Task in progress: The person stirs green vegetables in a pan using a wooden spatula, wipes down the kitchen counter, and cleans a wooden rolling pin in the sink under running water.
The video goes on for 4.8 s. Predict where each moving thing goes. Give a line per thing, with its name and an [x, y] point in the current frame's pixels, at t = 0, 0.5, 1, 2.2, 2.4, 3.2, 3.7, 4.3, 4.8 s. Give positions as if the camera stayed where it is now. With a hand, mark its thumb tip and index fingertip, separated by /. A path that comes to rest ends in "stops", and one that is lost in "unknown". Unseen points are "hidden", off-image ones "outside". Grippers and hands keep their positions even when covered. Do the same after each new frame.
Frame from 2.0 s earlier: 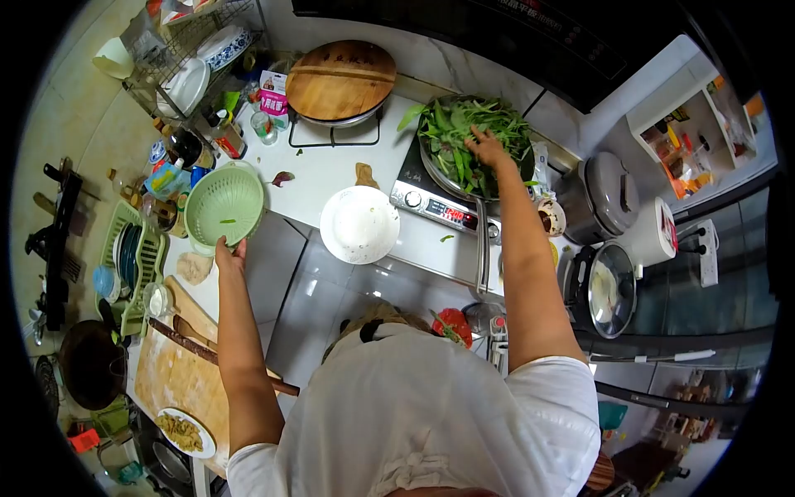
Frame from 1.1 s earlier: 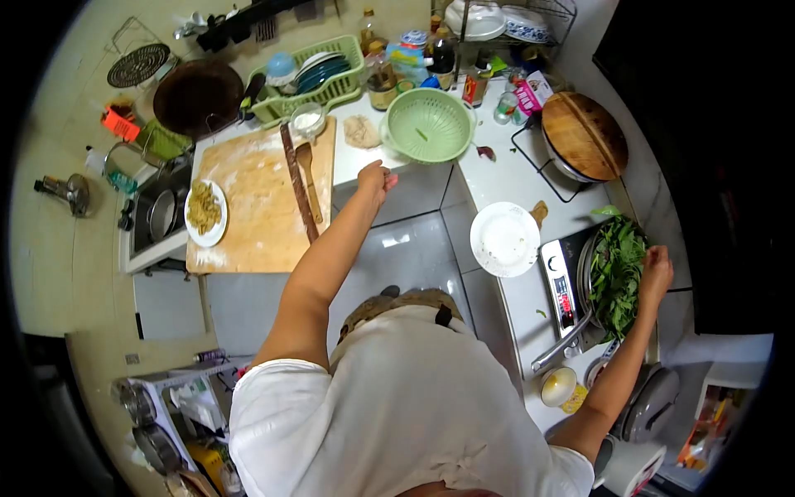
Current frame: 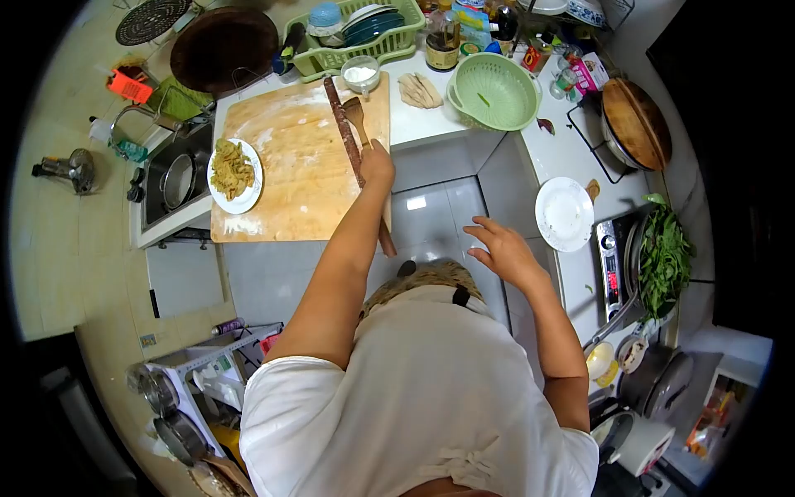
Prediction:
wooden spatula: [360, 129] [377, 135] [483, 162] [689, 324] [694, 317] [676, 302] [676, 315] [702, 301] [673, 293]
left hand: [379, 152]/[373, 147] [392, 146]/[394, 152] [488, 222]/[490, 206] [608, 296]/[606, 294] [657, 275]/[659, 270] [661, 263]/[660, 261] [676, 259]/[674, 257] [666, 275]/[675, 273] [666, 257]/[672, 256]
right hand: [473, 252]/[471, 229] [451, 241]/[454, 216] [495, 238]/[503, 212] [688, 351]/[686, 347] [687, 343]/[688, 340] [650, 337]/[664, 325] [658, 345]/[664, 336] [693, 312]/[696, 307] [663, 313]/[676, 289]

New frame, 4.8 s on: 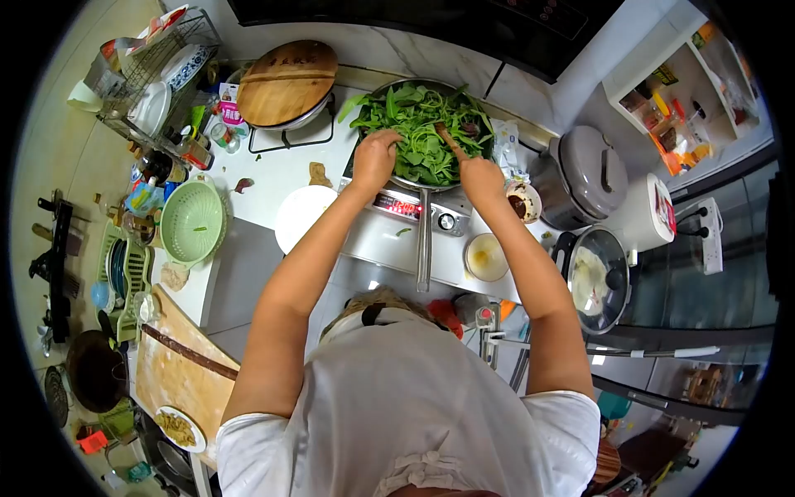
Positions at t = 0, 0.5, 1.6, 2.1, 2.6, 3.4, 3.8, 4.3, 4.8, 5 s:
wooden spatula: [452, 144] [428, 100] [456, 121] [458, 142] [450, 156] [446, 157] [449, 151] [496, 127] [449, 134] [444, 153]
left hand: [393, 143]/[398, 132] [382, 157]/[377, 150] [372, 199]/[356, 192] [383, 210]/[367, 198] [379, 217]/[364, 205] [391, 207]/[370, 200] [409, 233]/[413, 232] [392, 228]/[396, 230] [390, 227]/[397, 225] [391, 226]/[398, 224]
right hand: [471, 166]/[453, 135] [456, 121]/[450, 110] [486, 148]/[481, 135] [487, 171]/[483, 162] [474, 169]/[471, 168] [470, 172]/[471, 174] [466, 170]/[473, 167] [513, 141]/[519, 137] [483, 147]/[471, 139] [483, 168]/[465, 159]

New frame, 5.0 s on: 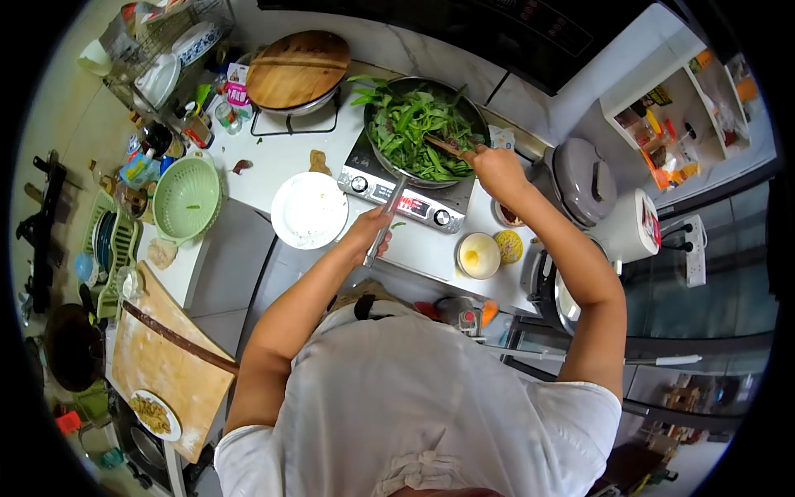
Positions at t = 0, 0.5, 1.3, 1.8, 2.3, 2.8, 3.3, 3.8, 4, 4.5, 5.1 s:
wooden spatula: [450, 148] [448, 131] [425, 149] [473, 102] [429, 152] [439, 116] [407, 136] [424, 149] [435, 130] [411, 153] [479, 118]
pile of leafy green vegetables: [416, 129] [413, 126] [421, 122] [424, 125] [423, 128] [420, 129] [424, 130] [422, 125] [419, 127] [436, 126] [435, 133]
right hand: [485, 165]/[469, 155] [447, 153]/[448, 155] [453, 167]/[423, 139] [492, 110]/[488, 104] [463, 171]/[441, 151] [473, 129]/[462, 121] [445, 147]/[431, 141] [456, 170]/[441, 160] [471, 143]/[459, 137] [443, 172]/[426, 158] [508, 145]/[501, 132]

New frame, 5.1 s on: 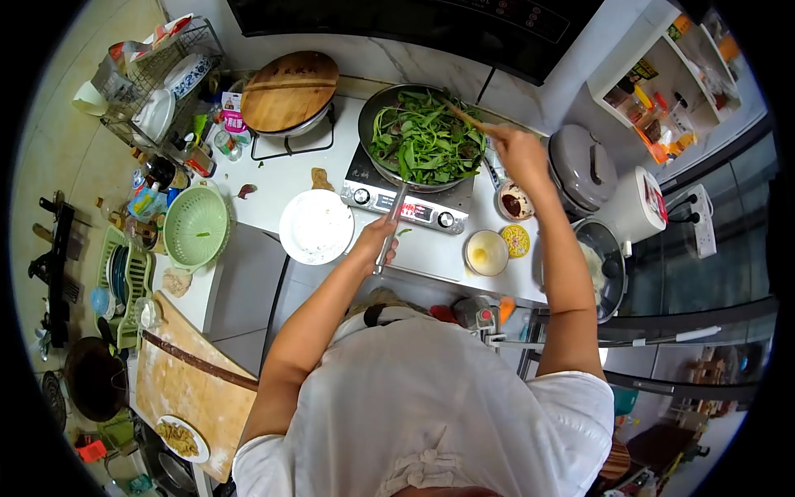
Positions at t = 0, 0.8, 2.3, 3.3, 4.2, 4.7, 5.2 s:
wooden spatula: [467, 118] [446, 162] [431, 142] [493, 125] [448, 153] [419, 155] [450, 136]
pile of leafy green vegetables: [426, 138] [421, 136] [412, 138] [419, 133] [412, 134] stops
right hand: [498, 141]/[490, 129] [474, 183]/[457, 167] [471, 151]/[470, 152] [517, 136]/[512, 131] [485, 168]/[476, 157] [437, 178]/[436, 178] [481, 133]/[471, 132]

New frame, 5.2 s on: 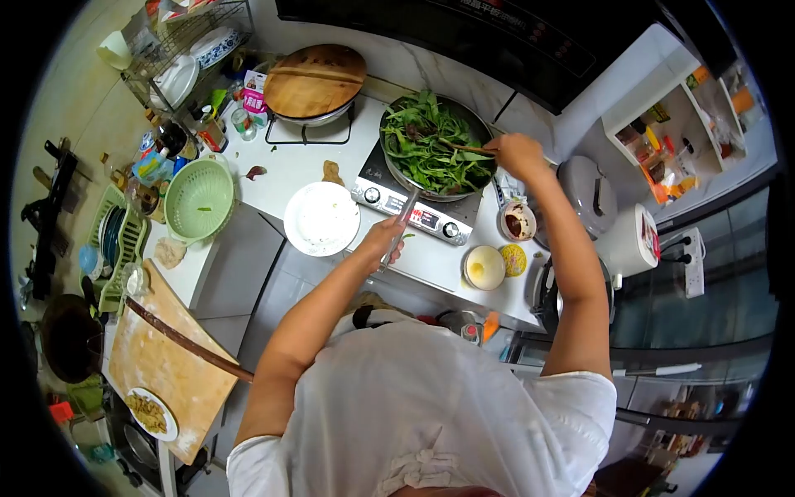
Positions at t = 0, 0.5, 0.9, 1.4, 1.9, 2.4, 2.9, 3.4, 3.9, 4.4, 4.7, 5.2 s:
wooden spatula: [471, 149] [443, 121] [441, 165] [445, 161] [508, 141] [478, 133] [476, 157] [462, 164] [506, 131] [448, 108] [449, 133] [456, 172]
right hand: [501, 151]/[491, 148] [457, 128]/[447, 121] [473, 182]/[468, 178] [471, 181]/[469, 178] [527, 148]/[522, 146] [504, 144]/[493, 136] [512, 165]/[499, 164] [480, 181]/[482, 182] [533, 135]/[522, 132] [467, 113]/[453, 106] [477, 129]/[476, 129] [480, 192]/[477, 187]

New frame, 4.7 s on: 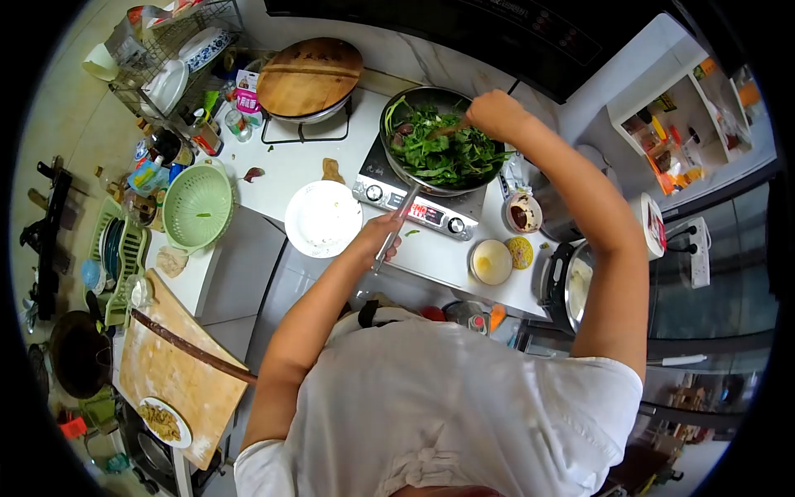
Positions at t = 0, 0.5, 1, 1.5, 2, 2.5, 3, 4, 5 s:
wooden spatula: [452, 128] [460, 168] [478, 121] [444, 127] [470, 156] [396, 148] [446, 144] [481, 113] [443, 161]
right hand: [481, 124]/[480, 124] [486, 188]/[482, 183] [511, 130]/[497, 124] [475, 130]/[474, 130] [511, 175]/[497, 161] [410, 157]/[415, 156] [478, 150]/[477, 149] [499, 119]/[498, 116] [471, 178]/[470, 172]

